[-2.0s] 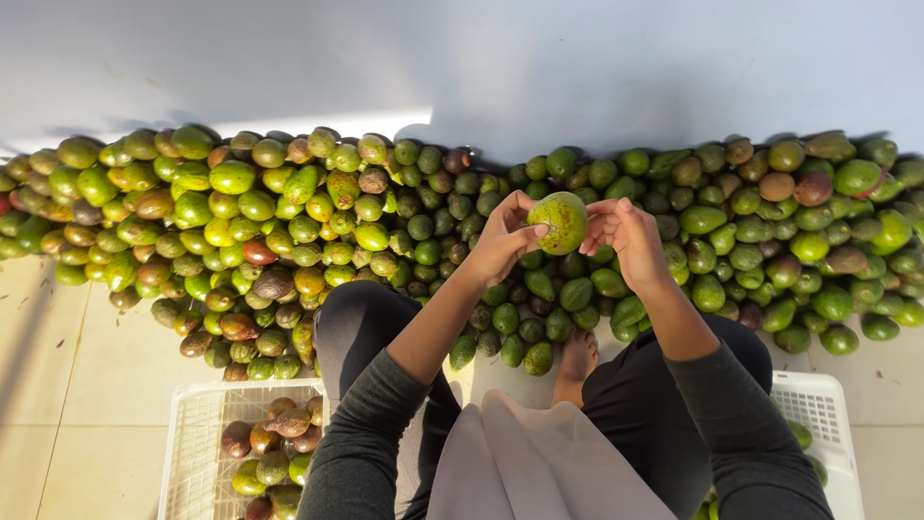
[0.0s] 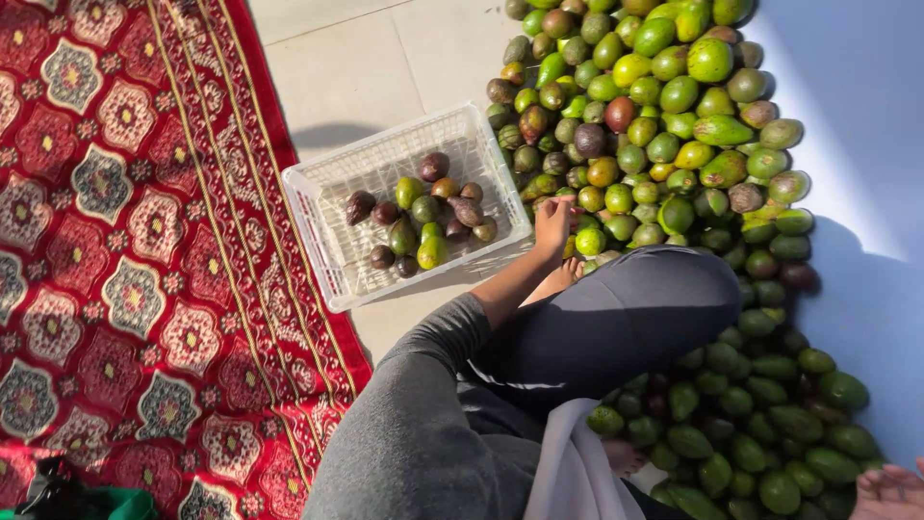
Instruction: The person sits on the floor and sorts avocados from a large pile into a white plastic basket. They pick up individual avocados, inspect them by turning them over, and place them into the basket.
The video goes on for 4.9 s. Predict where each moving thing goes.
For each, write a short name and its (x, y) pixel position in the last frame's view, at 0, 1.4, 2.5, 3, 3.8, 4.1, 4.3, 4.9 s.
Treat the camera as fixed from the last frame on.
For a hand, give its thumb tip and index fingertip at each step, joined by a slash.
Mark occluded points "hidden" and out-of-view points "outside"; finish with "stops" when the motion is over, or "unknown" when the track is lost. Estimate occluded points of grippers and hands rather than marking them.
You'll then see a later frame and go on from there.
large glossy green avocado: hidden (802, 506) outside (888, 511) (882, 494) (898, 498) (910, 517) (903, 486)
left hand: (565, 201)/(575, 197) (725, 440)/(749, 423) outside outside outside outside outside outside
right hand: (920, 478)/(922, 452) (780, 515)/(810, 492) outside outside outside outside outside outside

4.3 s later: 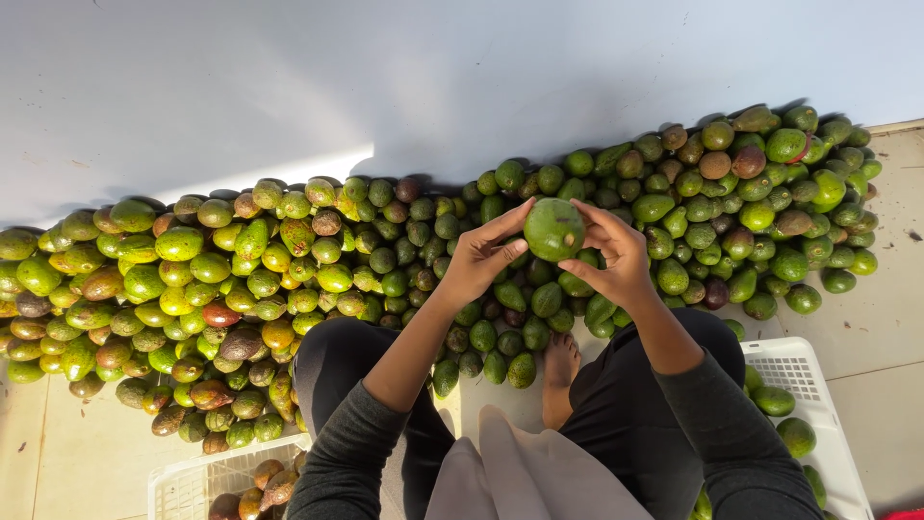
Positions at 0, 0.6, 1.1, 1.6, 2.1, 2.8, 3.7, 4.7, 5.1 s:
large glossy green avocado: (554, 230) (531, 228) (549, 236) (544, 244) (548, 246) (543, 242) (533, 239) (545, 234) (538, 245)
left hand: (528, 239)/(531, 198) (506, 223)/(510, 222) (542, 258)/(538, 198) (523, 238)/(533, 210) (544, 270)/(535, 213) (542, 269)/(533, 198) (521, 242)/(524, 202) (537, 268)/(526, 199) (543, 273)/(535, 210)
right hand: (562, 261)/(575, 202) (548, 257)/(550, 223) (569, 254)/(573, 210) (548, 269)/(556, 220) (576, 243)/(548, 221) (546, 276)/(564, 211) (538, 264)/(547, 218) (547, 266)/(569, 216) (558, 252)/(559, 216)

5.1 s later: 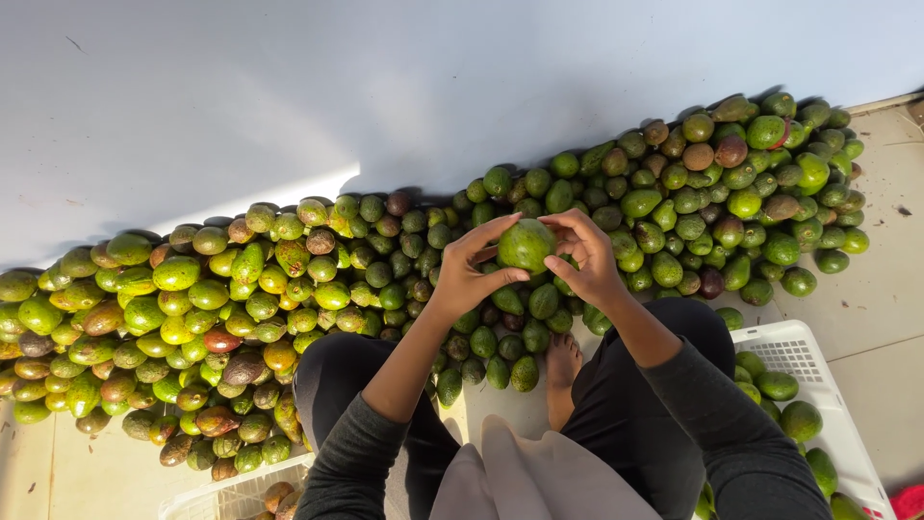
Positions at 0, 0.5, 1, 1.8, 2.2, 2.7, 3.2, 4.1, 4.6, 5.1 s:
large glossy green avocado: (525, 247) (545, 238) (527, 241) (525, 233) (534, 234) (532, 234) (560, 230) (759, 365) (767, 492) (767, 460)
left hand: (530, 274)/(517, 213) (530, 275)/(520, 213) (521, 259)/(510, 212) (510, 251)/(503, 207) (522, 258)/(513, 208) (507, 242)/(506, 221) (515, 238)/(517, 223) (512, 272)/(514, 261) (505, 289)/(506, 278) (498, 314)/(497, 294)
right hand: (544, 253)/(542, 218) (552, 258)/(567, 204) (524, 280)/(536, 211) (528, 265)/(538, 214) (556, 241)/(550, 210) (529, 264)/(538, 200) (590, 216)/(549, 191) (794, 381)/(785, 359) (778, 513)/(751, 495) (754, 446)/(745, 433)

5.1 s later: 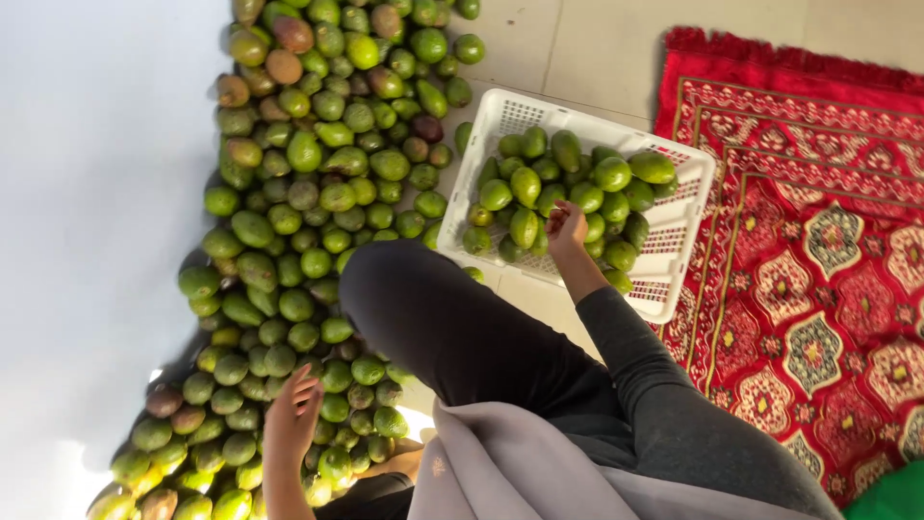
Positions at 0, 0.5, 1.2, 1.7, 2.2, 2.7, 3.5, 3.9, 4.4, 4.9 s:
green avocado with dark spots: (361, 191) (361, 191) (360, 185) (295, 173) (184, 291) (171, 380) (172, 385) (185, 374) (180, 385) (181, 384)
left hand: (321, 386)/(309, 365) (340, 407)/(322, 383) (351, 410)/(320, 386) (346, 403)/(314, 374) (225, 363)/(159, 349) (209, 385)/(101, 390) (189, 393)/(127, 379) (205, 398)/(134, 388) (206, 403)/(119, 388) (182, 402)/(134, 380)
right hand: (569, 202)/(556, 201) (408, 190)/(400, 194) (356, 199)/(360, 171) (304, 189)/(301, 149) (223, 313)/(164, 254) (238, 360)/(169, 330) (222, 384)/(151, 362) (227, 341)/(188, 312) (234, 380)/(162, 337) (233, 377)/(164, 346)

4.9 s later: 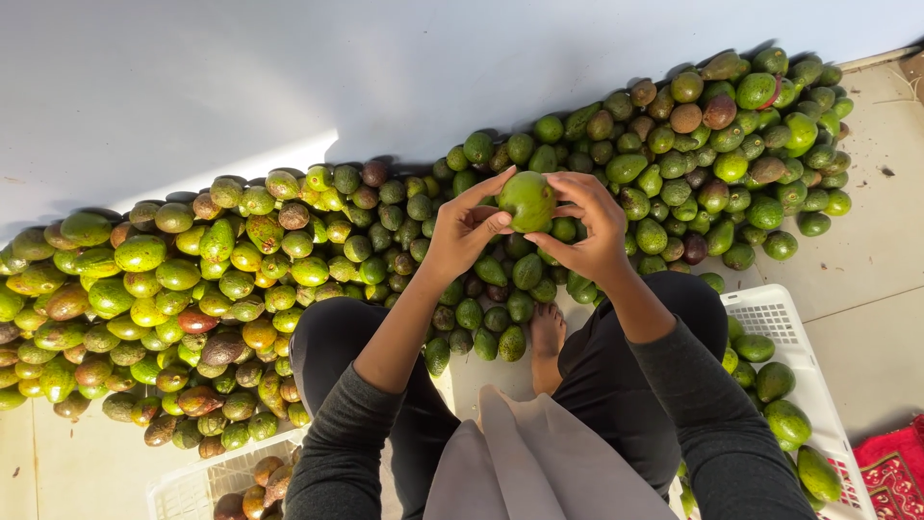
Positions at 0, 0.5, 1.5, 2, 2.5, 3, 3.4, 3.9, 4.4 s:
left hand: (510, 209)/(511, 168) (528, 229)/(516, 172) (514, 214)/(510, 183) (525, 222)/(523, 176) (525, 222)/(522, 172) (512, 212)/(502, 174) (528, 229)/(519, 181) (511, 212)/(509, 179) (517, 218)/(513, 178)
right hand: (532, 232)/(553, 176) (554, 215)/(552, 178) (535, 229)/(550, 187) (558, 216)/(560, 188) (548, 221)/(562, 188) (532, 232)/(546, 193) (573, 203)/(569, 177) (531, 233)/(549, 186) (520, 240)/(548, 183)

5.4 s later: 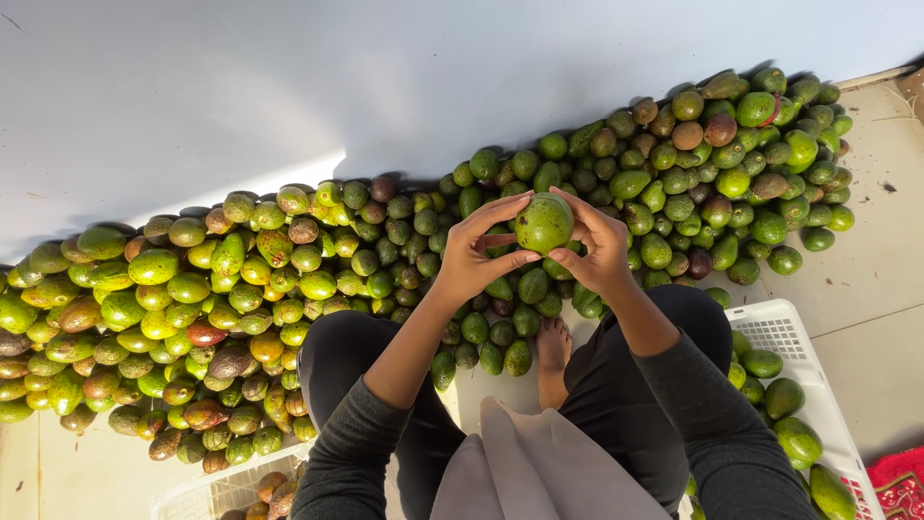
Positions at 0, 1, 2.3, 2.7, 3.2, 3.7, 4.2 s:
green avocado with dark spots: (544, 222) (530, 222) (534, 224) (517, 224) (525, 222) (560, 208) (685, 301)
left hand: (536, 254)/(528, 199) (520, 229)/(521, 186) (527, 244)/(521, 195) (500, 213)/(508, 192) (511, 231)/(509, 194) (477, 208)/(507, 198) (487, 226)/(504, 224)
right hand: (550, 250)/(559, 191) (530, 252)/(550, 204) (540, 245)/(549, 197) (528, 255)/(539, 201) (526, 248)/(532, 199) (599, 208)/(575, 176) (723, 302)/(698, 265)

